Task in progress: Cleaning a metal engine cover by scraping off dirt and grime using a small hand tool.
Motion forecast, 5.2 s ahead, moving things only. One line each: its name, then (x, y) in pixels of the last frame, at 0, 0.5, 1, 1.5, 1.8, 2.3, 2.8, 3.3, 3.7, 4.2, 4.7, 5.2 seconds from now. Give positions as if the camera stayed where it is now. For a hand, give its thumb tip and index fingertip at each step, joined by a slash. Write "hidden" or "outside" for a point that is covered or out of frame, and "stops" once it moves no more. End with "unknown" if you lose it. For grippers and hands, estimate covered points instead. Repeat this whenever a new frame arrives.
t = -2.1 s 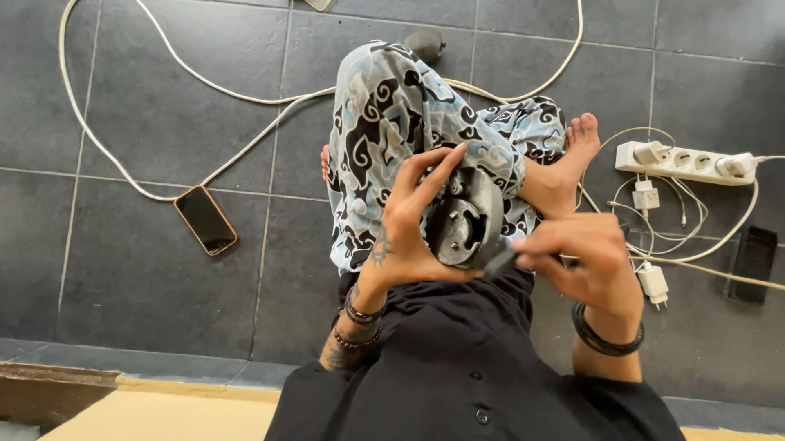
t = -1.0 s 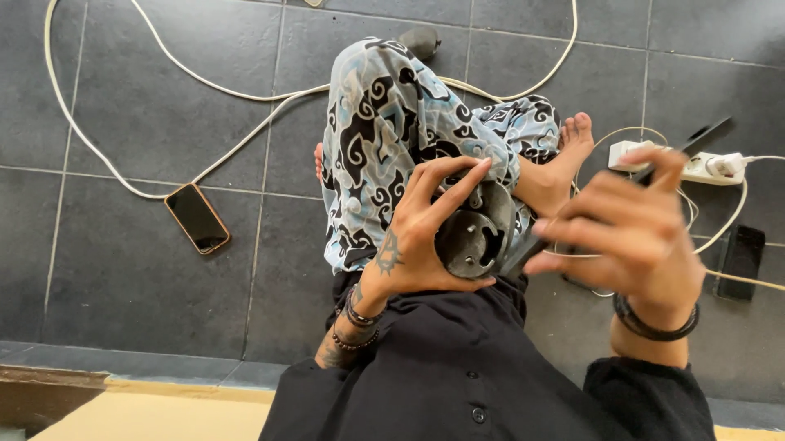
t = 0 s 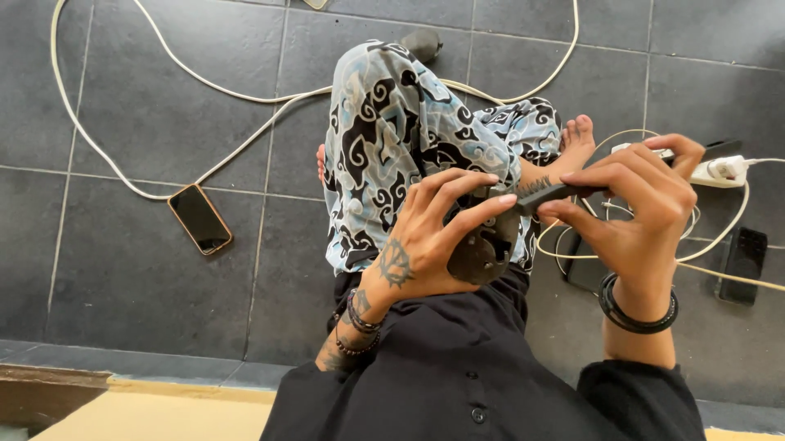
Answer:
grey metal engine cover: (482, 243) (479, 241) (478, 238) (477, 236) (474, 236) (464, 240) (457, 249) (467, 240) (473, 241) (464, 241) (470, 233) (472, 233)
black cleaning brush: (619, 175) (628, 193) (613, 195) (563, 210) (557, 213) (546, 231) (542, 226) (547, 250) (553, 245) (548, 251) (549, 250) (553, 233)
left hand: (501, 261)/(507, 200) (502, 249)/(513, 199) (499, 255)/(507, 195) (491, 244)/(507, 194) (487, 245)/(501, 195) (490, 260)/(484, 197) (475, 315)/(458, 185) (462, 292)/(464, 167) (459, 298)/(480, 168) (439, 292)/(478, 169) (457, 306)/(489, 175) (451, 291)/(500, 189)
right hand: (533, 207)/(567, 180) (510, 225)/(550, 205) (509, 219)/(550, 201) (507, 225)/(546, 214) (509, 226)/(539, 213) (520, 245)/(531, 225) (547, 230)/(535, 213) (546, 278)/(549, 238) (548, 273)/(554, 230) (521, 297)/(533, 253) (491, 308)/(513, 263) (515, 272)/(532, 231)

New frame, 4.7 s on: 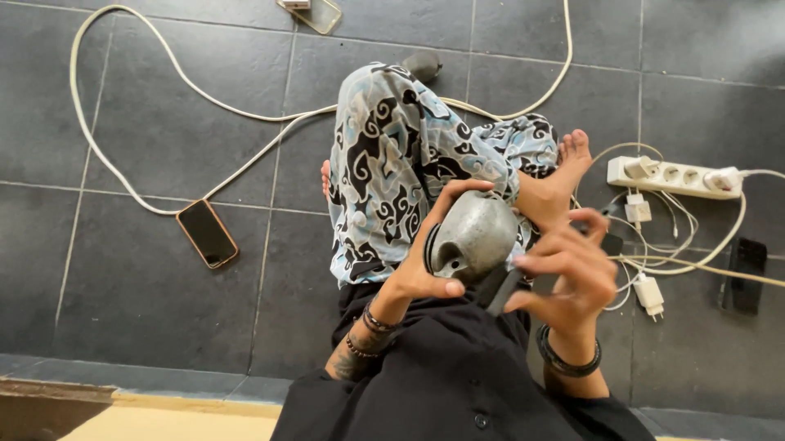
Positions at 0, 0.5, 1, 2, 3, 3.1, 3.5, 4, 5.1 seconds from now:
grey metal engine cover: (472, 238) (475, 238) (472, 242) (468, 222) (453, 202) (461, 202) (493, 208) (468, 216) (453, 241)
black cleaning brush: (549, 255) (553, 239) (550, 231) (534, 229) (512, 229) (510, 207) (551, 209) (541, 209) (542, 254)
left hand: (462, 308)/(490, 183) (456, 294)/(501, 196) (452, 298)/(494, 202) (473, 270)/(478, 175) (408, 173)/(461, 164) (422, 173)/(467, 167) (466, 196)/(492, 182) (450, 182)/(485, 193) (406, 203)/(481, 205)
right hand: (495, 312)/(515, 269) (517, 276)/(533, 237) (521, 252)/(534, 221) (521, 239)/(522, 222) (472, 251)/(500, 210) (463, 234)/(486, 187) (516, 246)/(498, 174) (490, 226)/(485, 180) (538, 255)/(541, 230)

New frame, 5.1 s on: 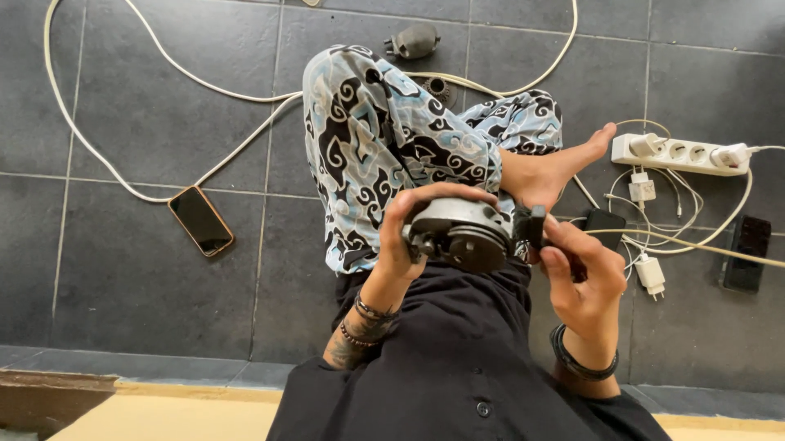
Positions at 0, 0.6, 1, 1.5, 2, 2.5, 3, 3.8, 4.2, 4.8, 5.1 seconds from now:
grey metal engine cover: (457, 233) (458, 234) (452, 230) (448, 231) (452, 234) (442, 227) (445, 230) (450, 237) (442, 234) (448, 238) (454, 243)
black cleaning brush: (548, 243) (548, 246) (543, 254) (541, 250) (555, 245) (545, 252) (557, 255) (547, 265) (540, 270) (547, 266) (549, 259)
left hand: (407, 194)/(486, 194) (407, 196)/(483, 195) (396, 195)/(478, 191) (394, 196)/(474, 194) (403, 195)/(475, 196) (386, 188)/(462, 186) (388, 193)/(462, 194) (383, 209)/(473, 204) (374, 206)/(463, 202) (380, 208)/(470, 206) (398, 213)/(482, 213)
right hand: (544, 243)/(547, 218) (543, 246)/(547, 224) (527, 259)/(530, 238) (534, 256)/(538, 236) (557, 252)/(566, 227) (543, 256)/(546, 234) (556, 261)/(562, 249) (535, 263)/(534, 249) (530, 266)/(523, 254) (533, 263)/(530, 250) (539, 261)/(539, 246)

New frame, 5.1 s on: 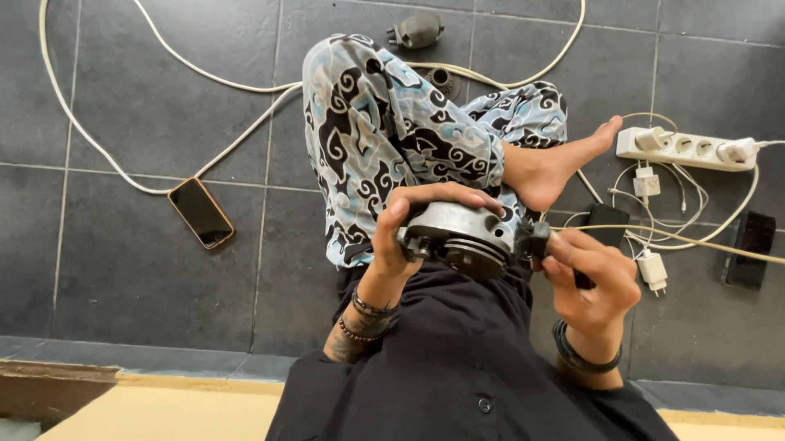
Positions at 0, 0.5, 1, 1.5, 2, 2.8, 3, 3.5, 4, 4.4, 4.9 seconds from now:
grey metal engine cover: (457, 238) (446, 227) (459, 235) (446, 225) (450, 230) (452, 231) (462, 235) (449, 224) (434, 234) (435, 246) (449, 258)
black cleaning brush: (553, 255) (543, 262) (554, 254) (542, 263) (550, 255) (552, 259) (560, 253) (548, 265) (539, 268) (541, 266) (569, 237)
left hand: (400, 207)/(486, 207) (379, 197)/(468, 192) (403, 200)/(487, 202) (380, 192)/(471, 191) (388, 196)/(481, 197) (391, 200)/(478, 199) (409, 203)/(492, 204) (384, 198)/(474, 192) (356, 217)/(443, 203) (365, 234)/(441, 219) (404, 266)/(475, 234)
right hand: (542, 256)/(543, 241) (531, 256)/(528, 244) (542, 254)/(543, 238) (529, 259)/(527, 249) (539, 253)/(539, 241) (540, 257)/(539, 243) (555, 256)/(555, 239) (532, 258)/(531, 246) (528, 266)/(517, 252) (544, 279)/(544, 253) (571, 247)/(584, 226)

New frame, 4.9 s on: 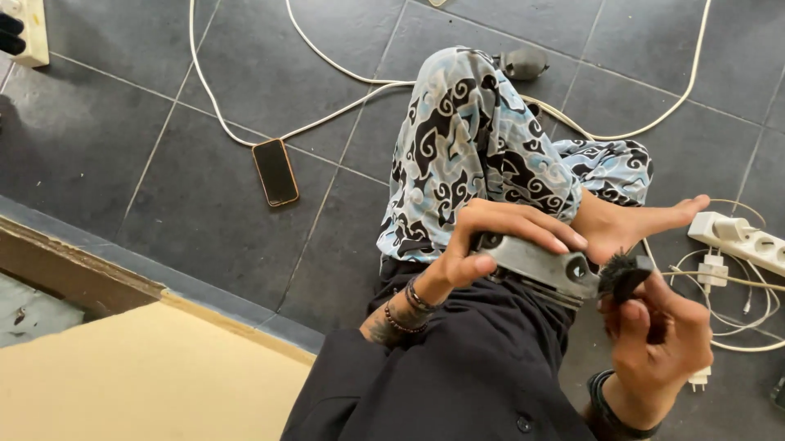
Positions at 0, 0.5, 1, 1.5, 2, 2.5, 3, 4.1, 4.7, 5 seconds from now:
grey metal engine cover: (537, 267) (535, 264) (518, 251) (535, 263) (535, 268) (533, 269) (536, 265) (540, 270) (525, 271) (526, 261)
black cleaning brush: (635, 292) (621, 298) (601, 306) (650, 299) (648, 293) (639, 291) (658, 300) (622, 290) (591, 268) (611, 286)
left hand: (497, 261)/(564, 253) (488, 245)/(558, 247) (464, 217)/(534, 226) (492, 237)/(563, 243) (492, 240)/(563, 250) (487, 250)/(559, 255) (494, 253)/(563, 249) (513, 279)/(568, 259) (471, 279)/(544, 264) (478, 283)/(542, 257)
right hand: (635, 301)/(653, 285) (617, 302)/(631, 283) (595, 306)/(594, 284) (639, 330)/(657, 278) (609, 334)/(659, 291) (612, 322)/(646, 277) (650, 340)/(668, 286) (630, 316)/(622, 279) (576, 270)/(582, 254) (620, 315)/(605, 273)

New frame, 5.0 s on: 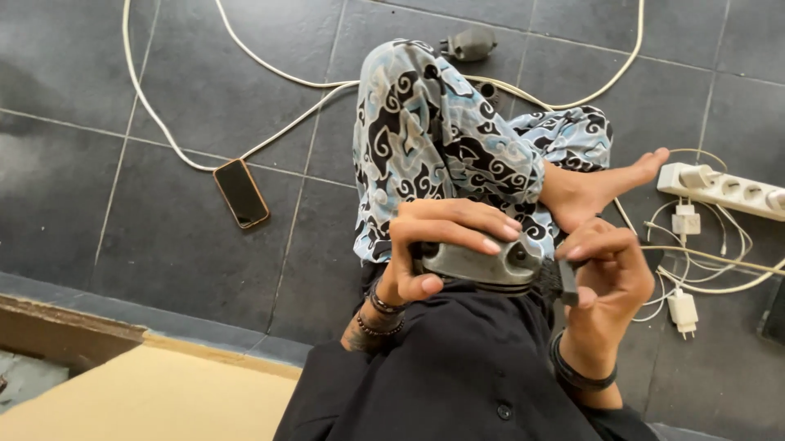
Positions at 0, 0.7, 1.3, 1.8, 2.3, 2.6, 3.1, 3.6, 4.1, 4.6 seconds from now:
grey metal engine cover: (481, 263) (489, 268) (488, 269) (484, 273) (494, 269) (494, 267) (484, 265) (489, 274) (485, 259) (497, 269)
left hand: (435, 294)/(498, 255) (451, 285)/(505, 261) (453, 285)/(506, 261) (446, 285)/(504, 256) (464, 282)/(519, 258) (458, 283)/(513, 255) (441, 292)/(496, 261) (451, 304)/(505, 272) (444, 289)/(498, 255) (458, 297)/(511, 266)
right hand: (583, 300)/(570, 255) (584, 295)/(586, 265) (582, 297)/(584, 264) (580, 274)/(584, 256) (593, 293)/(597, 263) (589, 289)/(593, 258) (569, 283)/(567, 255) (578, 296)/(577, 262) (569, 290)/(569, 264) (574, 299)/(581, 266)

